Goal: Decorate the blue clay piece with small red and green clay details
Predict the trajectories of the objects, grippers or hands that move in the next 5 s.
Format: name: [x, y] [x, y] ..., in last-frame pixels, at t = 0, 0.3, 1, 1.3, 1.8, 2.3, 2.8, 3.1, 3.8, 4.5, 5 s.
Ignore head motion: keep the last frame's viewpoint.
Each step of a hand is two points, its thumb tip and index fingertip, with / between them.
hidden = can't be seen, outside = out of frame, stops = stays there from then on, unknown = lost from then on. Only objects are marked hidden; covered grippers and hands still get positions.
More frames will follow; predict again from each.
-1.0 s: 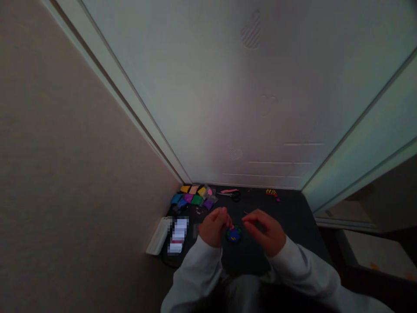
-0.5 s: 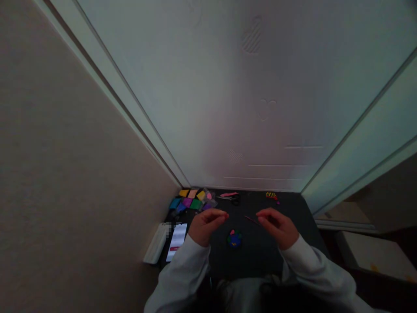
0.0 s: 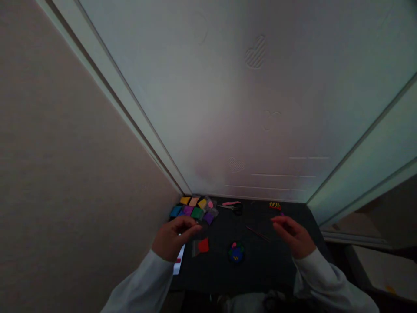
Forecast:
small red clay piece: [200, 226] [225, 237] [240, 237] [246, 237] [258, 237] [255, 243] [261, 246] [266, 252] [271, 258] [280, 265] [281, 257]
left hand: [202, 227]/[198, 229] [225, 238]/[221, 236] [245, 230]/[244, 240] [247, 232]/[246, 221] [254, 240]/[250, 223] [257, 247]/[248, 222] [257, 247]/[252, 229] [266, 259]/[258, 233] [266, 262]/[261, 241] [275, 267]/[267, 246] [269, 268]/[262, 234]
right hand: [274, 224]/[272, 221] [271, 216]/[269, 214] [284, 212]/[279, 218] [289, 210]/[285, 216] [275, 240]/[274, 236] [271, 248]/[268, 242] [277, 256]/[273, 250] [282, 260]/[280, 255] [284, 266]/[281, 259] [286, 271]/[285, 260] [282, 262]/[289, 247]

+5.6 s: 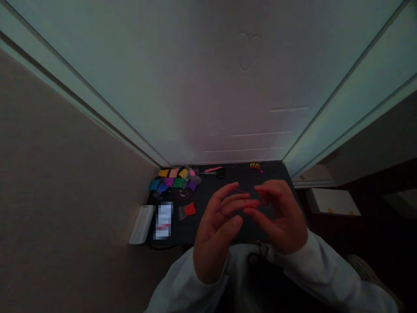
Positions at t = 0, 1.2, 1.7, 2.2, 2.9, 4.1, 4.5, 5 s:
small red clay piece: [250, 207] [252, 198] [251, 202] [252, 201] [245, 204] [245, 207] [243, 207] [242, 205]
left hand: [241, 216]/[234, 186] [242, 211]/[237, 183] [244, 213]/[238, 185] [240, 207]/[237, 184] [244, 209]/[234, 187] [245, 211]/[232, 187] [245, 211]/[230, 184] [239, 202]/[230, 186]
right hand: [250, 208]/[258, 190] [252, 201]/[258, 187] [253, 203]/[258, 188] [253, 203]/[258, 188] [253, 208]/[255, 195] stops

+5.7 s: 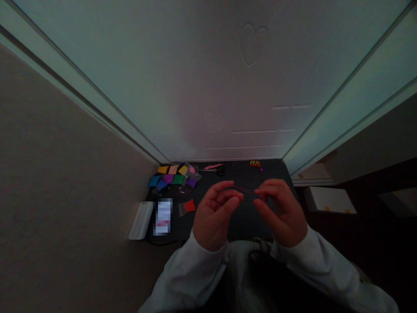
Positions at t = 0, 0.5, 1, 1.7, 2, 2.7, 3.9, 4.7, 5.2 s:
small red clay piece: [240, 199] [240, 200] [241, 197] [242, 199] [240, 197] [242, 199] [238, 180] [239, 185] [240, 188]
left hand: [239, 199]/[232, 183] [241, 202]/[231, 184] [241, 200]/[234, 184] [244, 204]/[235, 184] [241, 199]/[235, 184] [242, 201]/[234, 184] [239, 179]/[233, 171] unknown
right hand: [257, 203]/[256, 194] [258, 202]/[256, 193] [256, 202]/[254, 192] [257, 202]/[253, 192] [256, 202]/[252, 193] [254, 203]/[250, 196] [255, 183]/[251, 179] unknown

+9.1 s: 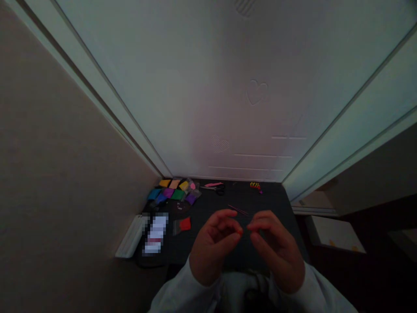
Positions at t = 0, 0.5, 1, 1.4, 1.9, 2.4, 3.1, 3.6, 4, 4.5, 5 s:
small red clay piece: [242, 232] [241, 227] [239, 220] [242, 225] [242, 229] [243, 232] [245, 225] [250, 213] [251, 209] [251, 218] [248, 223]
left hand: [242, 235]/[236, 215] [241, 230]/[236, 211] [240, 222]/[234, 207] [244, 225]/[236, 210] [242, 232]/[235, 217] [246, 236]/[237, 219] [246, 227]/[239, 211] [249, 214]/[243, 202] [250, 211]/[244, 199] [249, 221]/[239, 203] [246, 226]/[237, 208]
right hand: [254, 237]/[249, 233] [248, 233]/[242, 226] [247, 230]/[245, 222] [248, 234]/[242, 222] [248, 239]/[245, 225] [247, 239]/[244, 230] [250, 233]/[246, 223] [255, 218]/[249, 212] [256, 214]/[251, 209] [255, 225]/[253, 214] [254, 228]/[249, 221]

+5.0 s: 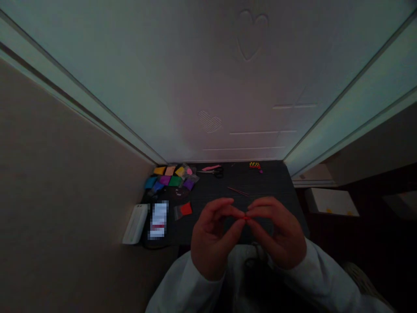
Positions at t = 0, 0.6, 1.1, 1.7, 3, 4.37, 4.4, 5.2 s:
right hand: [252, 223]/[246, 216] [247, 222]/[242, 217] [247, 222]/[242, 216] [247, 221]/[243, 217] [249, 223]/[246, 218] [248, 226]/[243, 223] stops

